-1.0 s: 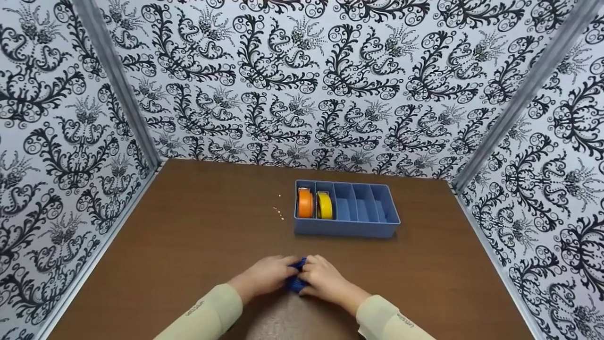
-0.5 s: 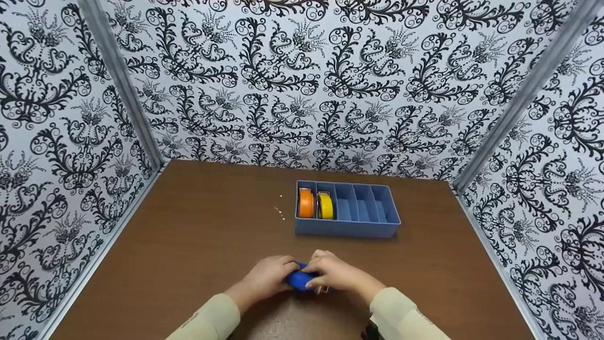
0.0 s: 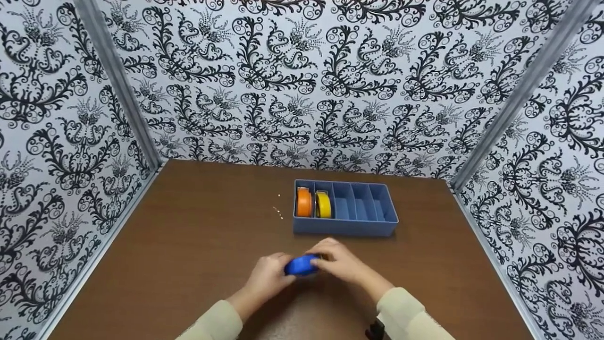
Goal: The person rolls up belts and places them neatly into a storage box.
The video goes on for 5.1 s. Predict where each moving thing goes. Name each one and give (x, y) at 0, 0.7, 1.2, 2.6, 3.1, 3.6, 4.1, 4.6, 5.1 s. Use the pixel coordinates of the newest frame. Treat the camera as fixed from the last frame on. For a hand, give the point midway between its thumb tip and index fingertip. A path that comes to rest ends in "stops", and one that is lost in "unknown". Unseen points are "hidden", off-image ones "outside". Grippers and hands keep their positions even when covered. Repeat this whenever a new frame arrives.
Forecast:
rolled blue belt with gold buckle: (302, 265) (302, 246) (323, 243) (345, 201) stops
left hand: (297, 269) (303, 258) (324, 257) (315, 218) stops
right hand: (310, 260) (311, 256) (326, 249) (350, 204) (342, 205) stops

